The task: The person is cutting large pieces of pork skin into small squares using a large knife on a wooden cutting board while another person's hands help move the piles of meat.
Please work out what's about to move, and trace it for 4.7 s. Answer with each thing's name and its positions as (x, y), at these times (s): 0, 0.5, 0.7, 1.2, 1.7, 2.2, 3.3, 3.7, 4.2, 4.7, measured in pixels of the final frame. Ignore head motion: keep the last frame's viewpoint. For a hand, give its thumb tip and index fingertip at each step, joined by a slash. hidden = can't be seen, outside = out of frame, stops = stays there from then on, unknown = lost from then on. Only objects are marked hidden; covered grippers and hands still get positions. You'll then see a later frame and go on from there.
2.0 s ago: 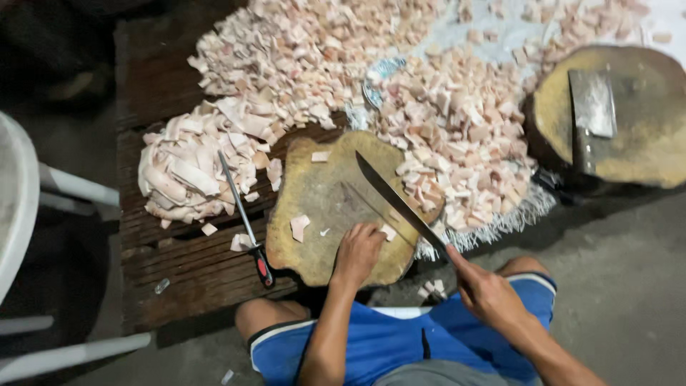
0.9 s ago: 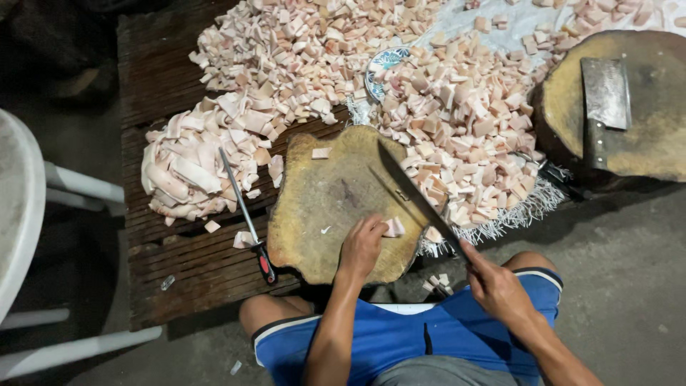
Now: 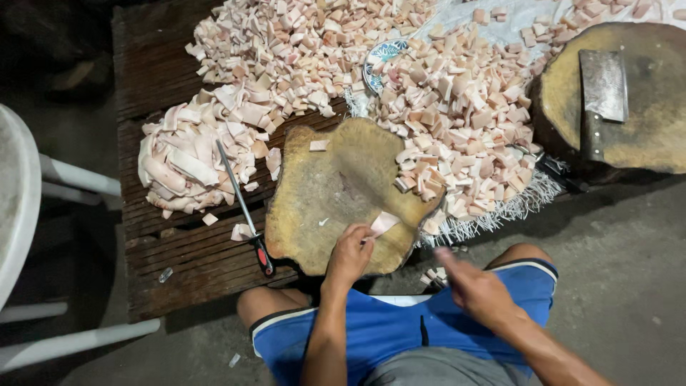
long dark knife: (407, 223) (416, 226) (425, 210) (423, 217) (400, 234) (399, 250) (476, 154) (421, 167) (415, 183) (419, 188)
small pork skin square: (318, 146) (318, 146) (318, 146) (318, 146) (318, 146) (318, 146) (318, 146) (313, 149) (361, 144) hidden
left hand: (371, 242)/(371, 234) (382, 234)/(379, 224) (384, 235)/(382, 229) (383, 237)/(379, 231) (381, 246)/(376, 235) (367, 252)/(359, 247) (460, 145)/(428, 104) (351, 146)/(337, 124) (369, 145)/(361, 137) (424, 129)/(424, 125)
right hand: (459, 290)/(441, 251) (464, 283)/(450, 243) (475, 277)/(466, 238) (478, 290)/(458, 244) (466, 293)/(439, 253) (473, 307)/(444, 269) (481, 171)/(492, 146) (429, 183)/(432, 160) (419, 200)/(427, 173) (428, 173)/(432, 154)

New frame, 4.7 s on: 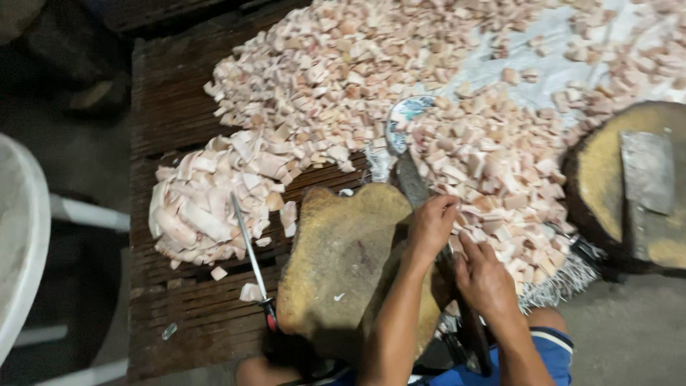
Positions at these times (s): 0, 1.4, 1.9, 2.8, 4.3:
long dark knife: (439, 249) (459, 227) (459, 227) (459, 227) (265, 362)
honing steel with red and black handle: (254, 264) (254, 264) (254, 264) (254, 264) (266, 346)
handful of pork skin strips: hidden (233, 152) (241, 192) (312, 278) (308, 304)
left hand: (455, 206)/(454, 200) (248, 158)/(258, 170) (261, 192)/(264, 183) (323, 277)/(305, 263) outside
right hand: (457, 257)/(462, 235) (249, 152)/(255, 153) (285, 188)/(283, 173) (339, 269)/(350, 244) outside/(332, 382)

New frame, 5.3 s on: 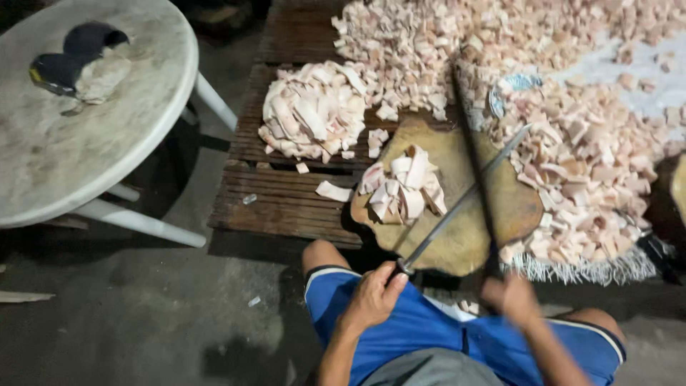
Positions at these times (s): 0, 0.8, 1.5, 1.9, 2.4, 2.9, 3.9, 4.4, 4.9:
long dark knife: (482, 193) (412, 243) (351, 229) (568, 120) (481, 126) (467, 119) (478, 102) (403, 118) (356, 151)
honing steel with red and black handle: (445, 220) (406, 212) (414, 203) (432, 214) (410, 215) (417, 221) (418, 213) (386, 192) (370, 192)
left hand: (405, 276)/(402, 274) (383, 269)/(381, 269) (390, 272)/(389, 269) (393, 285)/(393, 282) (387, 274)/(386, 270) (394, 276)/(389, 274) (393, 261)/(390, 261) (366, 264)/(366, 258) (352, 265)/(354, 263)
right hand: (479, 294)/(480, 282) (452, 333)/(447, 312) (438, 261)/(435, 241) (518, 239)/(523, 230) (464, 243)/(468, 240) (464, 237)/(463, 233) (452, 226)/(453, 213) (413, 228)/(421, 221) (406, 257)/(407, 249)

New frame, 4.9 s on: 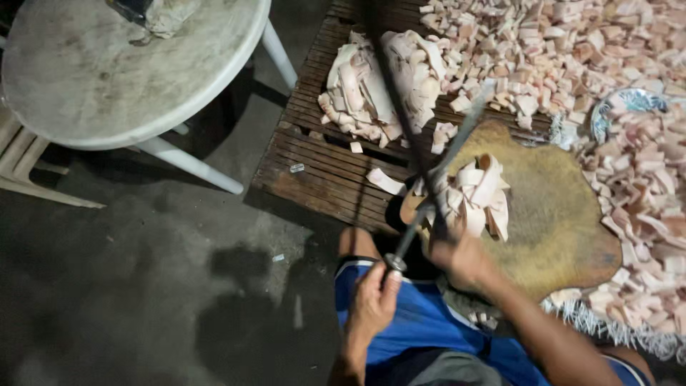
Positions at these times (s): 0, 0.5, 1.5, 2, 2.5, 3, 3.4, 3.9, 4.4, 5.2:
long dark knife: (413, 139) (411, 170) (420, 168) (502, 195) (590, 263) (574, 266) (616, 268) (682, 270) (650, 285) outside
honing steel with red and black handle: (428, 203) (348, 177) (348, 166) (353, 170) stops
pork skin strip: (386, 181) (386, 181) (386, 181) (435, 196) (522, 259) (542, 258) (544, 263) (549, 257) (539, 255) (565, 263)
left hand: (392, 275)/(393, 271) (354, 207)/(350, 210) (384, 189)/(377, 186) (436, 198)/(437, 186) (507, 262)/(509, 253) (527, 249)/(534, 241) (523, 256)/(527, 249) (531, 254)/(534, 247) (527, 251)/(530, 243) (556, 262)/(555, 252)
right hand: (444, 269)/(447, 260) (423, 263)/(423, 257) (430, 242)/(425, 227) (496, 271)/(496, 260) (583, 341)/(605, 329) (575, 353)/(595, 320) (612, 373)/(650, 346) (648, 363)/outside (633, 372)/(669, 347) (673, 385)/outside

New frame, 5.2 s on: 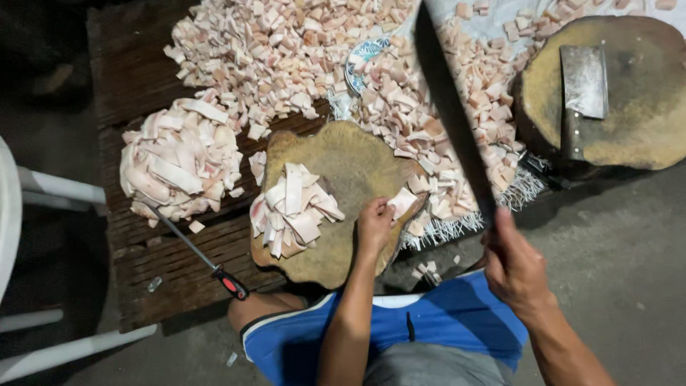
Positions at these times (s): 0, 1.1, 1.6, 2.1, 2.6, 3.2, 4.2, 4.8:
long dark knife: (461, 134) (415, 196) (423, 196) (436, 158) (436, 179) (427, 191) hidden (412, 194)
left hand: (394, 206)/(391, 198) (397, 208)/(391, 210) (356, 206)/(348, 202) (309, 188)/(290, 184) (401, 200)/(397, 190) (390, 222)/(386, 197) (401, 215)/(391, 198) (393, 223)/(383, 206)
right hand: (495, 247)/(505, 214) (472, 255)/(459, 224) (488, 249)/(470, 219) (467, 210)/(466, 182) (463, 242)/(466, 209) (469, 252)/(457, 216) (465, 249)/(456, 212) (458, 253)/(445, 218)

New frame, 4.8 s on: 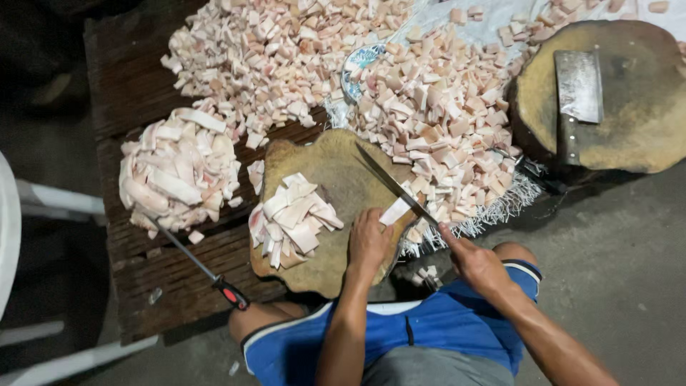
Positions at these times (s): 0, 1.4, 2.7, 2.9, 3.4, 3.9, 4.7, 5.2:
long dark knife: (409, 200) (405, 224) (431, 188) (424, 192) (427, 184) (421, 205) (428, 195) (424, 199)
pork skin strip: hidden hidden (338, 188) (346, 188) (395, 200) (392, 210) (407, 212) (403, 208)
short pork skin strip: hidden hidden hidden hidden (390, 204) (385, 199) (348, 188) (348, 188)
left hand: (392, 230)/(381, 213) (333, 211)/(321, 190) (342, 196)/(328, 189) (343, 196)/(337, 190) (386, 192)/(382, 193) (385, 196)/(374, 191) (404, 223)/(397, 202) (413, 214)/(392, 206)
right hand: (457, 259)/(443, 225) (462, 281)/(448, 247) (448, 222)/(449, 197) (443, 228)/(444, 203) (449, 240)/(453, 210) (448, 253)/(446, 224) (458, 253)/(455, 221) (461, 260)/(453, 226)

